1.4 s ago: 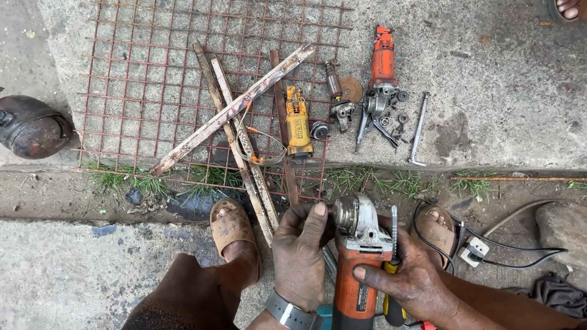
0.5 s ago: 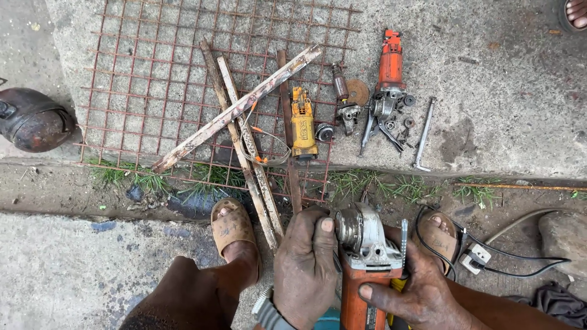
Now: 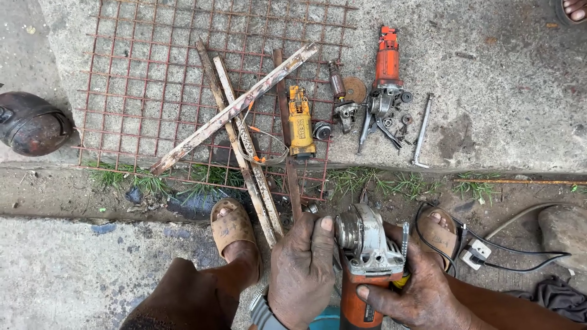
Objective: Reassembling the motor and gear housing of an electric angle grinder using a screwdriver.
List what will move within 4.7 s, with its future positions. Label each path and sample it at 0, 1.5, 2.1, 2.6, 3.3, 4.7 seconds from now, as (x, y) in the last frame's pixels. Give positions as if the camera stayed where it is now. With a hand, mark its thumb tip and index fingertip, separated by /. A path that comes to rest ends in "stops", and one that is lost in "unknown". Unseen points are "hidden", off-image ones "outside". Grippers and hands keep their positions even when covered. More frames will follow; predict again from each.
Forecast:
orange angle grinder with silver gear head and black rear grip: (367, 273) (376, 270) (373, 262) (344, 249) (345, 251) (353, 272)
yellow and black screwdriver: (402, 280) (406, 277) (409, 249) (426, 220) (404, 239) (408, 251)
left hand: (326, 224)/(332, 238) (326, 218)/(331, 239) (371, 247)/(382, 233) (377, 234)/(337, 199) (375, 248)/(339, 204) (349, 253)/(351, 219)
right hand: (368, 293)/(376, 229) (384, 290)/(371, 232) (389, 277)/(382, 228) (383, 229)/(387, 200) (371, 233)/(375, 219) (380, 267)/(364, 224)

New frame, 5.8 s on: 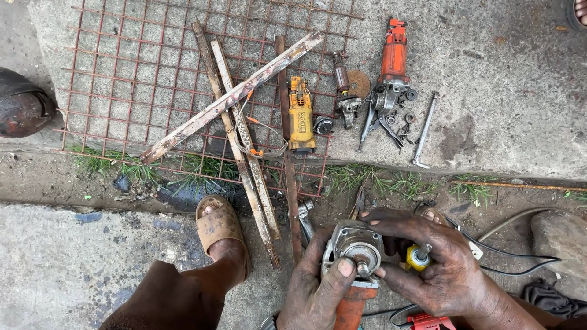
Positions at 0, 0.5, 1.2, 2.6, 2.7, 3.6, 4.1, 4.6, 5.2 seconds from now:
yellow and black screwdriver: (419, 257) (422, 260) (420, 258) (414, 244) (413, 244) (408, 244) stops
left hand: (347, 262)/(349, 226) (349, 264)/(350, 231) (347, 264)/(349, 232) (315, 238)/(346, 226) (316, 238)/(348, 226) (321, 243)/(342, 225) (308, 240)/(348, 229) (325, 246)/(344, 230) (326, 250)/(342, 229)
right hand: (379, 276)/(377, 232) (385, 279)/(381, 238) (383, 278)/(380, 235) (378, 259)/(374, 221) (377, 259)/(374, 222) (382, 248)/(368, 213) (379, 249)/(373, 224) (379, 239)/(368, 227) (379, 241)/(368, 226)

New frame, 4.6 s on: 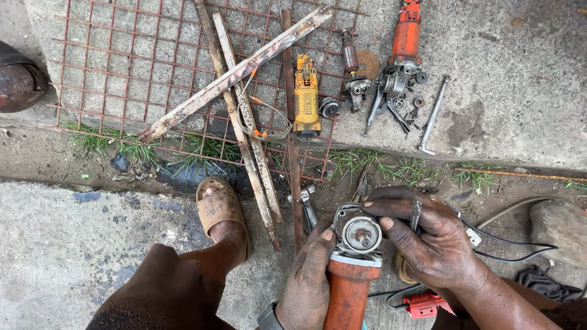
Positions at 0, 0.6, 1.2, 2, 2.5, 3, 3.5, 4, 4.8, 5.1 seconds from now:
yellow and black screwdriver: (412, 231) (410, 232) (410, 230) (406, 238) (407, 239) (406, 241) (406, 242) (410, 241) (404, 242) (405, 241)

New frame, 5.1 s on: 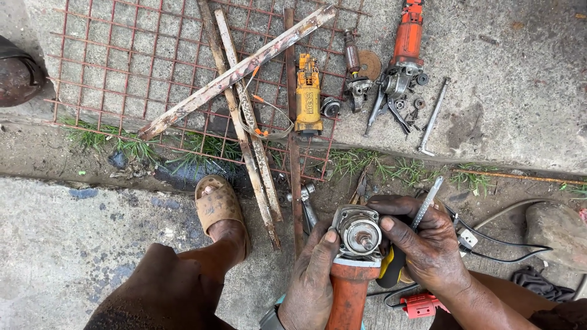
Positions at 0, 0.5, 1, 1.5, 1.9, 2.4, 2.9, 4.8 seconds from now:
orange angle grinder with silver gear head and black rear grip: (355, 270) (354, 268) (353, 267) (353, 267) (344, 260) (349, 262) (352, 262) hidden
yellow and black screwdriver: (405, 241) (405, 240) (407, 240) (406, 240) (416, 245) (421, 266) (412, 265) (463, 123)
left hand: (330, 235)/(350, 219) (329, 235)/(347, 218) (327, 236)/(346, 220) (325, 235)/(350, 220) (324, 226)/(343, 214) (338, 224)/(349, 207) (361, 243)/(349, 209) unknown
right hand: (384, 226)/(377, 209) (384, 226)/(376, 210) (383, 228)/(377, 212) (384, 226)/(375, 209) (389, 217)/(380, 195) (373, 230)/(369, 204) (382, 230)/(376, 202) (466, 114)/(486, 102)

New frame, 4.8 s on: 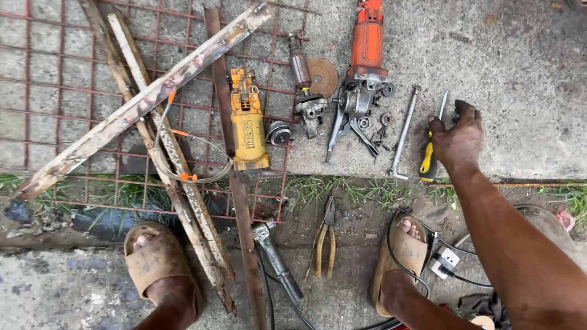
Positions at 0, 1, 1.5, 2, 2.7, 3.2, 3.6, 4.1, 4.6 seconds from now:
orange angle grinder with silver gear head and black rear grip: hidden hidden hidden (201, 325) outside outside outside outside outside
right hand: (434, 121)/(455, 107) (396, 100)/(392, 92) (386, 103)/(381, 98) (440, 100)/(436, 89) outside outside outside outside outside

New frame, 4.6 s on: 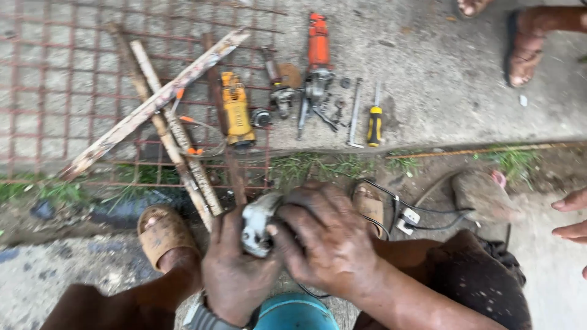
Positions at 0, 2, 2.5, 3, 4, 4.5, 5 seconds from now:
orange angle grinder with silver gear head and black rear grip: (260, 234) hidden hidden hidden (245, 214) (255, 218) (256, 220)
right hand: (275, 223)/(282, 213) outside outside outside (279, 207)/(274, 183) (273, 200)/(274, 181) (277, 204)/(277, 190)

